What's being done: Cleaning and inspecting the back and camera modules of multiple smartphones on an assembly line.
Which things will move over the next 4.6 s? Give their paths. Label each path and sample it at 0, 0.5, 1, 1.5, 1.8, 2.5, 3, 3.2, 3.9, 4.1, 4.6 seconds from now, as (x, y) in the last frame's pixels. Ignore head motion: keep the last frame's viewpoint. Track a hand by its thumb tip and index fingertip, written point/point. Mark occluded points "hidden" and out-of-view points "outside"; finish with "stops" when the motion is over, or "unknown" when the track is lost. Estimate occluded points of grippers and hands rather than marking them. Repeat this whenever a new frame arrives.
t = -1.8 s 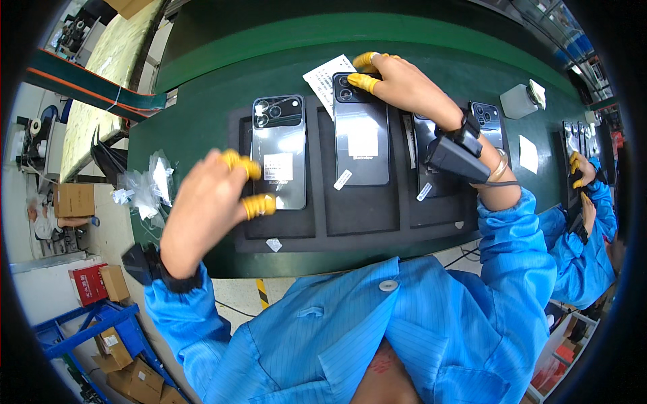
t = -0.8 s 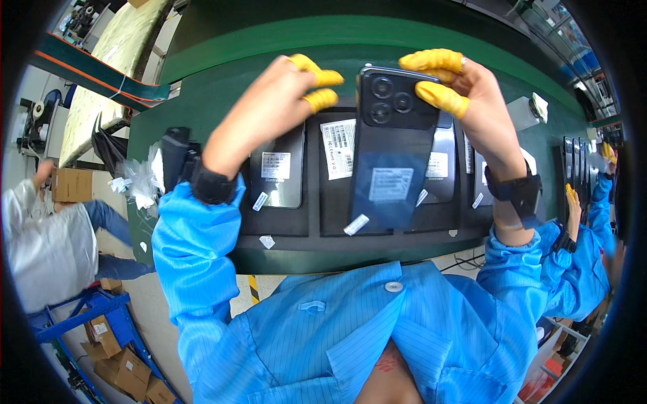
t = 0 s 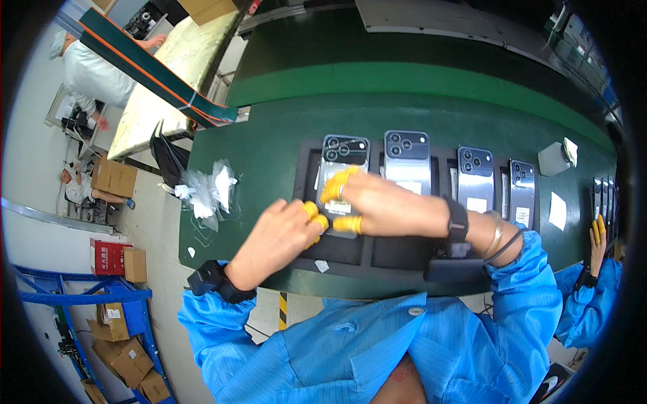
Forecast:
clear protective films: (340, 187) (340, 187) (339, 187) (389, 76) (419, 143) (405, 166) (469, 189) (463, 193) (563, 137) (516, 196) (515, 196)
left hand: (311, 240)/(311, 228) (316, 245)/(318, 223) (312, 224)/(308, 216) (332, 238)/(321, 221) (382, 242)/(383, 221) (389, 249)/(383, 223) (450, 250)/(450, 238) (442, 248)/(443, 244) (472, 252)/(472, 242) (493, 253)/(497, 243) (499, 247)/(499, 240)
right hand: (343, 223)/(332, 198) (342, 240)/(333, 207) (338, 234)/(332, 203) (392, 97)/(391, 88) (412, 187)/(409, 176) (414, 189)/(412, 180) (477, 212)/(476, 197) (467, 239)/(466, 216) (563, 175)/(573, 166) (520, 223)/(524, 210) (521, 220)/(523, 208)

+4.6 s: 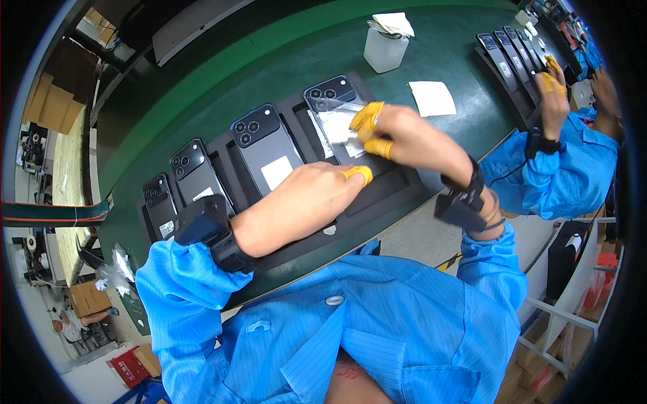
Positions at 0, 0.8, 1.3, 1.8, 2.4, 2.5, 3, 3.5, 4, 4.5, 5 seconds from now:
clear protective films: (340, 121) (91, 211) (115, 277) hidden hidden hidden hidden hidden hidden hidden hidden
white wiping cloth: (392, 24) (392, 24) (392, 24) (391, 24) (390, 25) (393, 20) (238, 114) (157, 183) (155, 209) (150, 190) (163, 224)
left hand: (348, 189)/(342, 182) (107, 235)/(94, 231) (106, 301)/(107, 292) unknown
right hand: (370, 140)/(365, 125) (336, 198)/(292, 109) (422, 29)/(413, 5) (407, 37)/(404, 26) (409, 30)/(404, 19) (410, 29)/(405, 19) (268, 91)/(255, 89) (165, 177)/(157, 173) (177, 213)/(161, 212) (165, 182)/(151, 186) (183, 224)/(173, 225)

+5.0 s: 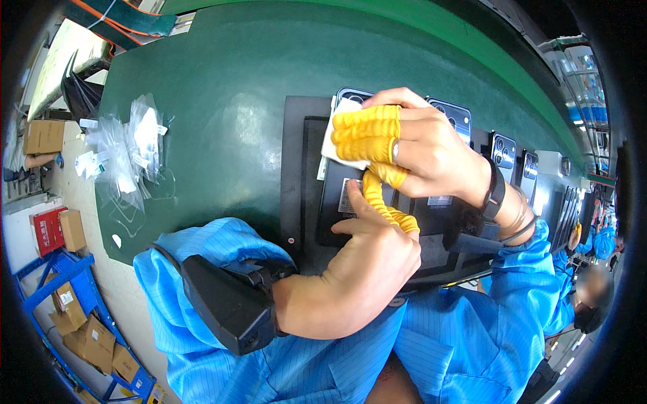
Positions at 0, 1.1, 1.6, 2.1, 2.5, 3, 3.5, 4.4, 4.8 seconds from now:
white wiping cloth: (342, 133) (347, 113) (341, 101) (359, 82) (369, 81) (408, 123) (377, 104) (352, 95) (341, 103)
left hand: (374, 238)/(373, 221) (383, 238)/(363, 234) (378, 235)/(373, 224) (374, 237)/(375, 220) (375, 239)/(381, 216) (382, 236)/(355, 233) (380, 232)/(359, 229) (382, 231)/(364, 226) (377, 236)/(370, 223)
right hand: (377, 161)/(362, 150) (382, 148)/(374, 140) (376, 136)/(361, 116) (386, 88)/(368, 77) (388, 85)/(372, 67) (431, 136)/(417, 125) (403, 128)/(394, 111) (377, 117)/(371, 103) (368, 129)/(366, 121)

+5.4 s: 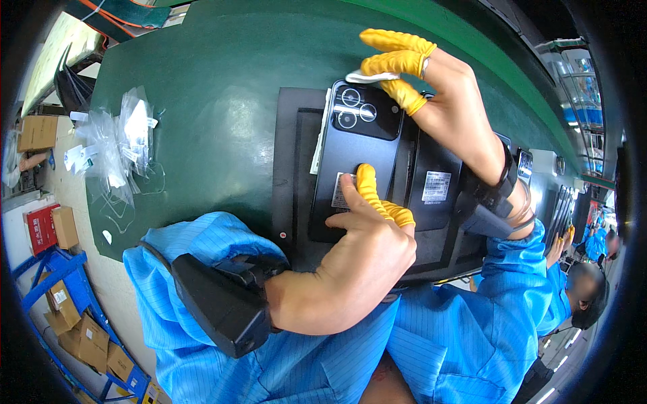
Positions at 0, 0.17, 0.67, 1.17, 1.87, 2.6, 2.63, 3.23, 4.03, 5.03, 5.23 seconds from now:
white wiping cloth: (368, 77) (331, 99) (380, 137) (366, 138) (351, 92) (392, 161) (396, 158) (358, 98) (384, 71) (396, 105) (400, 75)
left hand: (368, 229)/(373, 208) (367, 231)/(369, 213) (372, 226)/(365, 217) (367, 231)/(364, 217) (358, 229)/(357, 218) (359, 233)/(359, 219) (357, 234)/(356, 220) (363, 229)/(357, 226) (357, 228)/(356, 216) stops
right hand: (386, 82)/(371, 67) (367, 129)/(343, 111) (399, 173)/(389, 155) (385, 176)/(381, 158) (380, 122)/(372, 108) (410, 187)/(402, 172) (415, 174)/(406, 161) (370, 137)/(365, 119) (406, 100)/(398, 85) (415, 124)/(410, 111) (419, 97)/(408, 83)

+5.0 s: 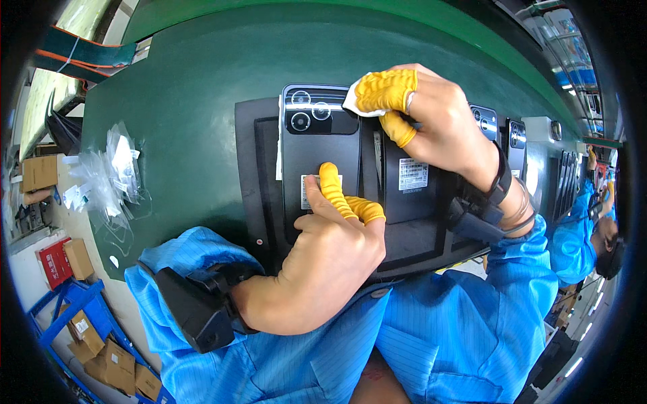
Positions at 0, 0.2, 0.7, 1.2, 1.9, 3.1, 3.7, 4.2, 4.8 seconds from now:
white wiping cloth: (358, 98) (356, 67) (342, 125) (373, 107) (361, 155) (374, 124) (371, 99) (316, 100) (366, 71)
right hand: (383, 113)/(373, 101) (380, 85)/(365, 73) (372, 170)/(353, 152) (397, 115)/(384, 110) (388, 167)/(371, 151) (395, 136)/(383, 134) (389, 102)/(376, 93) (333, 136)/(334, 124) (385, 82)/(374, 67)

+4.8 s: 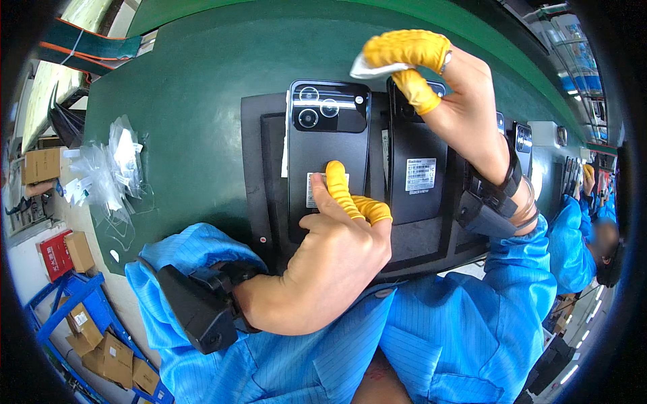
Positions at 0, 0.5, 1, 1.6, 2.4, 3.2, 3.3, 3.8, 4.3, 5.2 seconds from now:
white wiping cloth: (374, 68) (358, 122) (379, 87) (359, 150) (343, 106) (356, 93) (354, 97) (357, 89) (341, 104) (290, 90)
left hand: (345, 227)/(343, 212) (344, 227)/(338, 219) (343, 225)/(335, 222) (340, 224)/(338, 218) (342, 224)/(340, 214) (343, 225)/(336, 218) (344, 224)/(337, 219) (342, 225)/(341, 214) (351, 223)/(338, 216) (360, 219)/(345, 215)
right hand: (393, 80)/(383, 63) (380, 145)/(371, 123) (402, 105)/(388, 88) (381, 175)/(376, 163) (367, 141)/(365, 130) (382, 106)/(372, 86) (379, 129)/(370, 110) (390, 107)/(368, 88) (361, 134)/(360, 122) (329, 109)/(315, 96)

